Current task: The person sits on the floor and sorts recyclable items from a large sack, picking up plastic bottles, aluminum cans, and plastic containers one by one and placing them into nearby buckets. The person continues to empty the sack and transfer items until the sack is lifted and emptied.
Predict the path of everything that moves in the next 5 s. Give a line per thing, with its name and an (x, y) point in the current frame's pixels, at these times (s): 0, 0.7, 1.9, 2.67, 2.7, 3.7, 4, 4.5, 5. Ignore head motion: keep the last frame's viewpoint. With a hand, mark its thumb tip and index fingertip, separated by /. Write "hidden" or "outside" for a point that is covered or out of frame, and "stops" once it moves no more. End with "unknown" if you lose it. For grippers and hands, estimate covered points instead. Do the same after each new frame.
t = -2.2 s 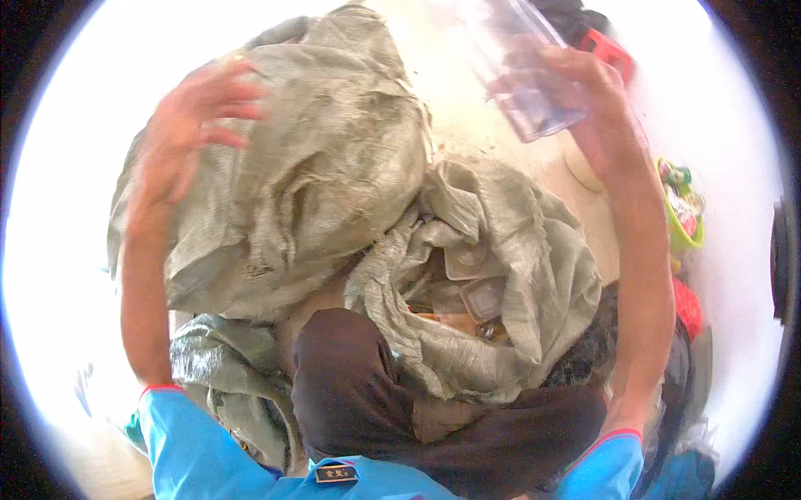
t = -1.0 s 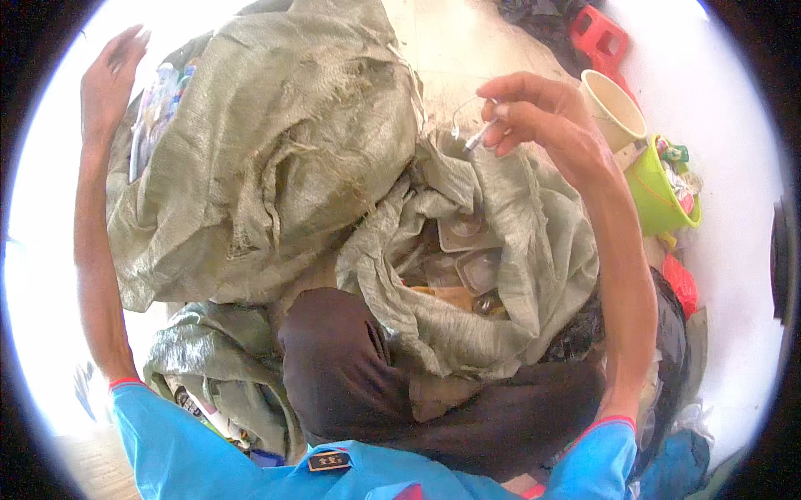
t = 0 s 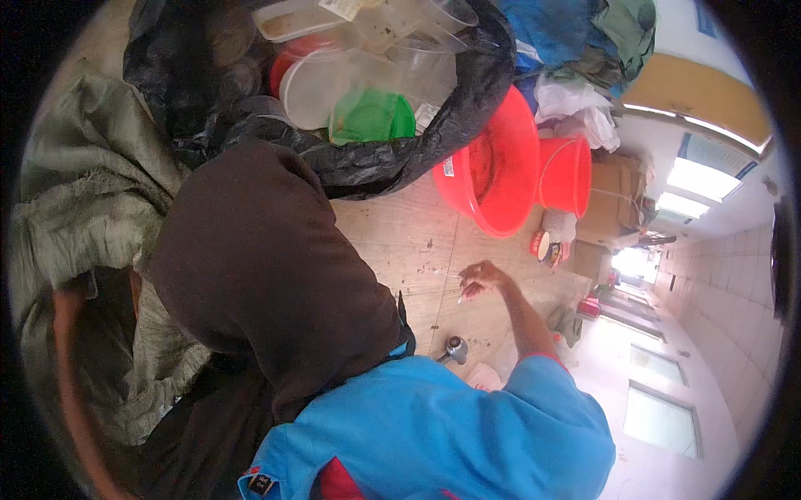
open gray-green woven sack: (98, 250) (105, 254) (105, 211) (67, 257) (68, 257) (82, 262) (95, 242) stops
sauce-stained clear rectangular container: hidden hidden hidden hidden hidden hidden hidden (67, 341) (31, 312)
left hand: (86, 288)/(80, 283) (53, 216)/(44, 198) unknown
right hand: (463, 280)/(460, 278) (327, 104)/(314, 94) (115, 83)/(117, 69) unknown

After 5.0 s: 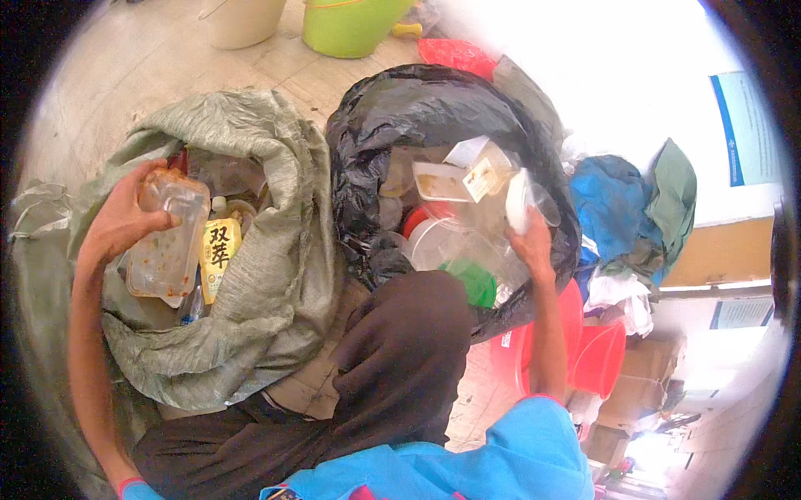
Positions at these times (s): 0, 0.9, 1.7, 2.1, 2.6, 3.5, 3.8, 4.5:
black trash bag: (451, 194) (451, 194) (451, 194) (449, 202) (516, 182) (477, 184) (498, 184) (442, 175)
plastic container with white lid: (526, 203) (469, 209) (467, 210) (443, 155) stops
sauce-stained clear rectangular container: (166, 237) (406, 201) (493, 183) stops
round clear plastic bowl: hidden (444, 131) (441, 170) (441, 170) hidden hidden hidden hidden
left hand: (157, 224)/(154, 165) (431, 248)/(490, 236) (381, 183)/(397, 145) (348, 179)/(323, 152) outside (367, 92)/(372, 102) (390, 93)/(400, 106) (200, 226)/(182, 240)
right hand: (500, 226)/(518, 207) (490, 198)/(484, 192) (455, 213)/(470, 197) (527, 260)/(540, 258) (667, 204)/(663, 199) (596, 233)/(603, 237) (515, 179)/(518, 167) (484, 52)/(486, 64)

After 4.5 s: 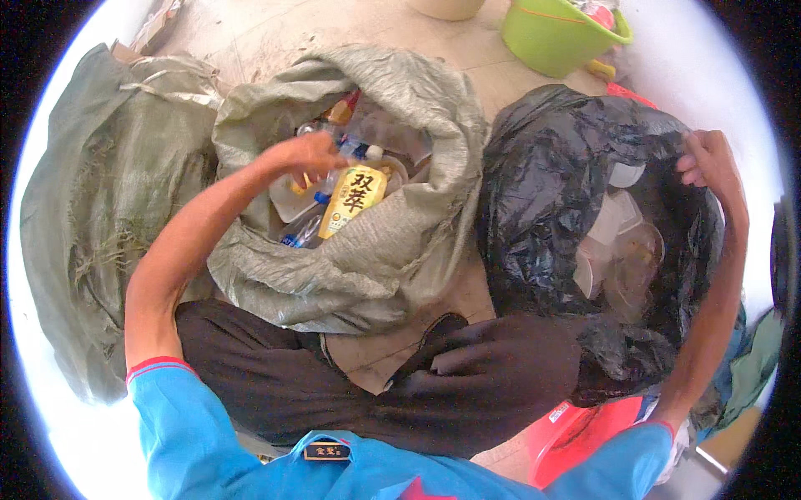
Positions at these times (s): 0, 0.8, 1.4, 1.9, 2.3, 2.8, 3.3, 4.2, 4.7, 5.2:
black trash bag: (601, 237) (599, 219) stops
bottle with large yellow label: (353, 200) (304, 125) hidden hidden hidden hidden hidden hidden hidden hidden
round clear cup with food residue: (392, 172) (392, 171) (402, 166) (386, 174) (367, 183) (542, 161) (608, 266) hidden hidden hidden
small bottle with blue and pink label: hidden hidden (310, 164) (310, 164) (310, 164) (310, 164) (348, 145) hidden hidden hidden
bottle with yellow and red label: (338, 112) (338, 112) (338, 112) (338, 112) (338, 112) (338, 112) (338, 112) (332, 128) (335, 119) (328, 168)
left hand: (352, 166)/(328, 170) (317, 158)/(291, 123) unknown
right hand: (678, 132)/(676, 145) (389, 189)/(398, 177) (416, 150)/(422, 140) (410, 164)/(411, 151) (383, 168)/(402, 171) (587, 173)/(577, 184) (653, 244)/(651, 234) (331, 132)/(349, 124) (317, 98)/(319, 74) (310, 166)/(316, 149)

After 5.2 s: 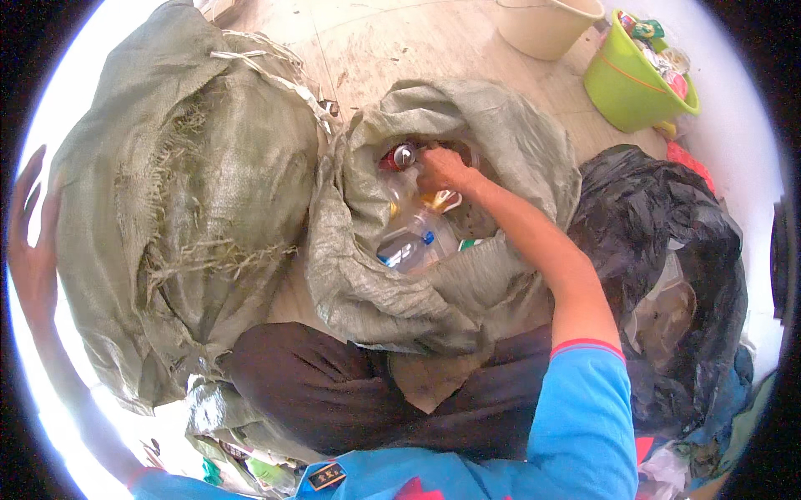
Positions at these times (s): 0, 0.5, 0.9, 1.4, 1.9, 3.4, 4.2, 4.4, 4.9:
bottle with yellow and red label: (441, 190) (457, 241) (494, 222) (505, 184) (522, 178) hidden hidden hidden hidden
clear plastic tub: hidden hidden (426, 189) (440, 190) (448, 166) (486, 204) (671, 328) (659, 340) hidden
left hand: (52, 187)/(42, 158) (429, 214)/(427, 194) (410, 220)/(406, 160) (422, 214)/(432, 158) (447, 182)/(450, 141) (490, 224)/(485, 172) (420, 268)/(444, 245) (427, 261)/(448, 242) (413, 189)/(408, 172)
right hand: (421, 183)/(429, 166) (455, 256)/(467, 228) (495, 240)/(501, 216) (501, 203)/(512, 190) (511, 181)/(515, 176) (508, 201)/(514, 209) (679, 336)/(685, 337) (682, 310)/(683, 303) (486, 196)/(490, 187)

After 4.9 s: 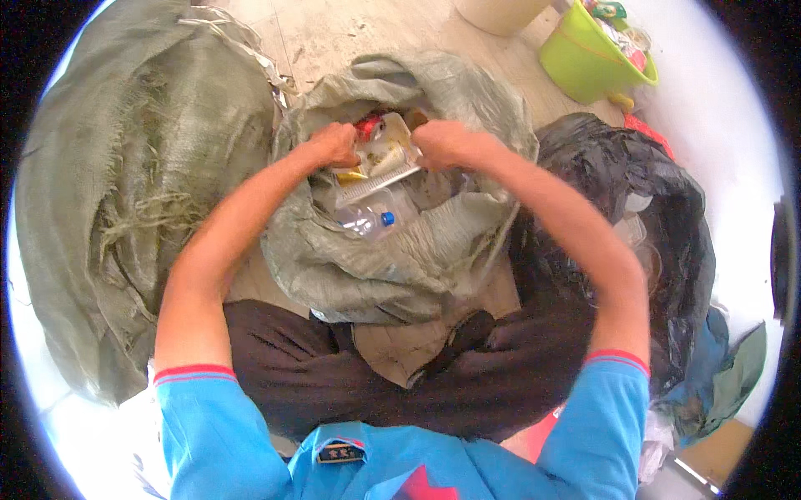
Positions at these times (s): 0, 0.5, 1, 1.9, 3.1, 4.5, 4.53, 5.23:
clear bottle with red label: hidden (358, 124) (387, 93) hidden hidden hidden hidden hidden
white plastic tray: (379, 162) (379, 162) (374, 177) (369, 159) (502, 172) (652, 287) stops
white and yellow can: (372, 162) (372, 162) (372, 162) (372, 162) (452, 125) (363, 163) (360, 161) (388, 116)
red soda can: (369, 127) (369, 127) (369, 127) (369, 127) hidden hidden hidden (441, 128)
left hand: (352, 160)/(347, 145) (323, 137)/(322, 127) (409, 77)/(397, 86) unknown
right hand: (426, 158)/(429, 150) (366, 140)/(374, 122) (385, 157)/(388, 147) (409, 155)/(417, 160) (562, 185)/(557, 176) (381, 181)/(391, 179) (376, 182)/(387, 182) (440, 121)/(439, 135)

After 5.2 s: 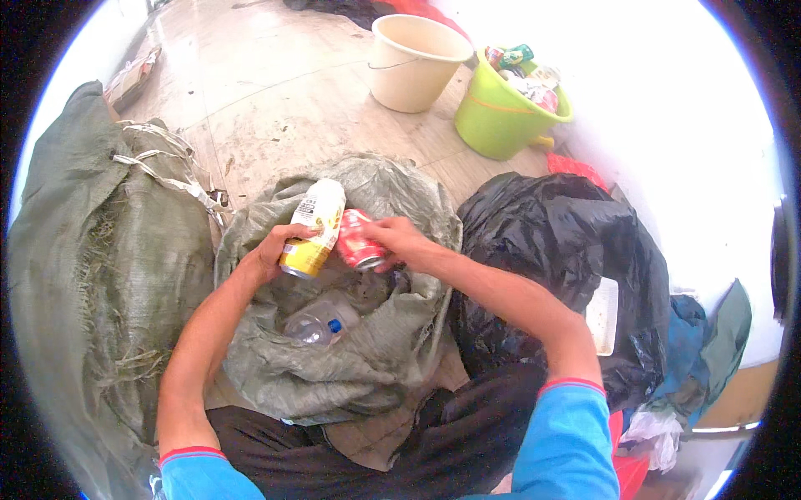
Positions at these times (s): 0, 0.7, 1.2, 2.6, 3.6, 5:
white and yellow can: (313, 227) (318, 250) (383, 177) hidden hidden hidden
clear rectangular takeout container: (334, 312) (334, 312) (334, 312) (337, 312) (330, 265) (601, 291)
green and white tub: hidden (365, 313) (365, 313) (388, 337) (374, 243) (614, 290)
left hand: (310, 233)/(325, 235) (322, 253)/(326, 256) (309, 228)/(324, 257) (321, 326)/(309, 322) (319, 253)/(316, 254) (618, 256)/(595, 258)
right hand: (359, 231)/(361, 241) (363, 153)/(361, 148) (405, 156)/(401, 164) (400, 343)/(382, 322) (377, 215)/(370, 229) (637, 290)/(620, 280)

